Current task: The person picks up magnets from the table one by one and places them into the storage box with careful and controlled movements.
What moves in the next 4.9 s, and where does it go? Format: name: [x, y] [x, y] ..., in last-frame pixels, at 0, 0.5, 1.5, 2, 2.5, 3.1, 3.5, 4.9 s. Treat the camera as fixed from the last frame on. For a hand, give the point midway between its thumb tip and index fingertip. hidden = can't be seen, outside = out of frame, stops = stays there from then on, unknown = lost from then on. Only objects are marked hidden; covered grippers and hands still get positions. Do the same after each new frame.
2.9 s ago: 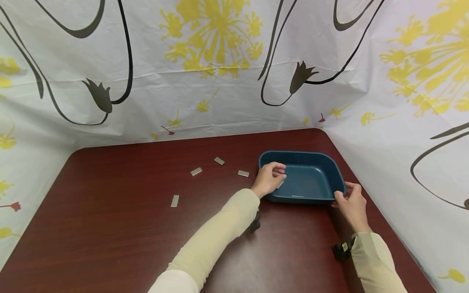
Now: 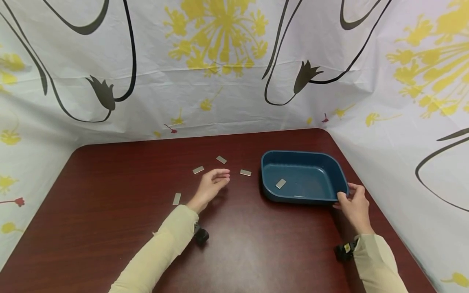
left hand: [233, 176] [216, 173] [189, 178] [182, 182] [180, 190] [181, 194] [182, 196] [182, 198]

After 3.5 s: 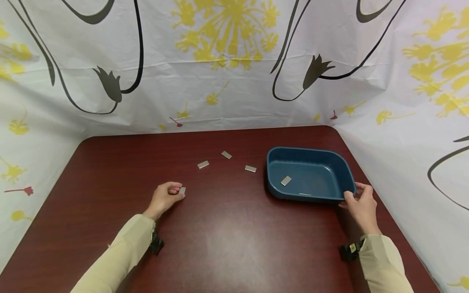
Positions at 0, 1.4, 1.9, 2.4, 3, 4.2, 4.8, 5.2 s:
small rectangular silver magnet: [182, 192] [182, 192] [182, 193] [183, 193] [182, 193] [191, 184] [209, 173] [217, 170]
left hand: [187, 191] [187, 193] [188, 193] [188, 194] [187, 193] [196, 184] [213, 174] [221, 170]

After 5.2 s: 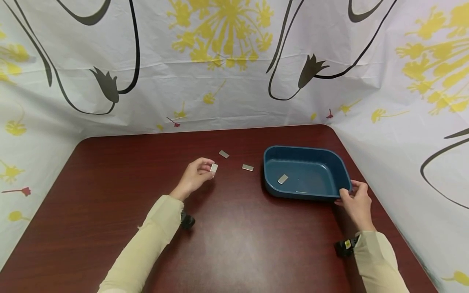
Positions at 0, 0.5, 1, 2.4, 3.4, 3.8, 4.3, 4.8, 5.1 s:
small rectangular silver magnet: [214, 168] [227, 163] [243, 162] [282, 169] [292, 167] [298, 169] [302, 169] stops
left hand: [218, 169] [231, 163] [247, 162] [286, 169] [297, 168] [303, 171] [307, 171] stops

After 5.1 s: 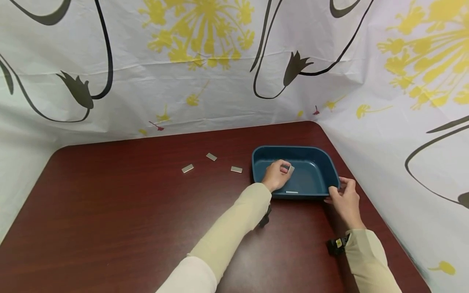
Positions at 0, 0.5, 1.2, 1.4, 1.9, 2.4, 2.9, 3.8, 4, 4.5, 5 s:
small rectangular silver magnet: [291, 170] [294, 170] [300, 188] stops
left hand: [296, 170] [298, 171] [295, 168] [292, 168] [292, 169] [289, 168] [291, 170] [274, 169] [271, 169] [268, 172] [257, 173]

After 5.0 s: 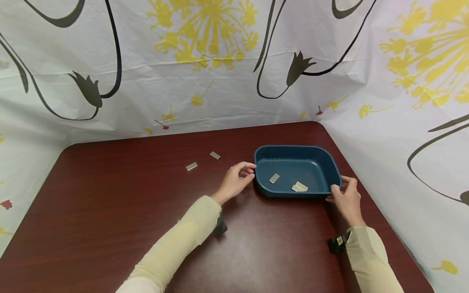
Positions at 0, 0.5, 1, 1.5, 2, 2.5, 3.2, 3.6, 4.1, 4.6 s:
left hand: [259, 171] [252, 172] [244, 174] [235, 172] [221, 168] [212, 166] [200, 165] [196, 165] [194, 166] [192, 166]

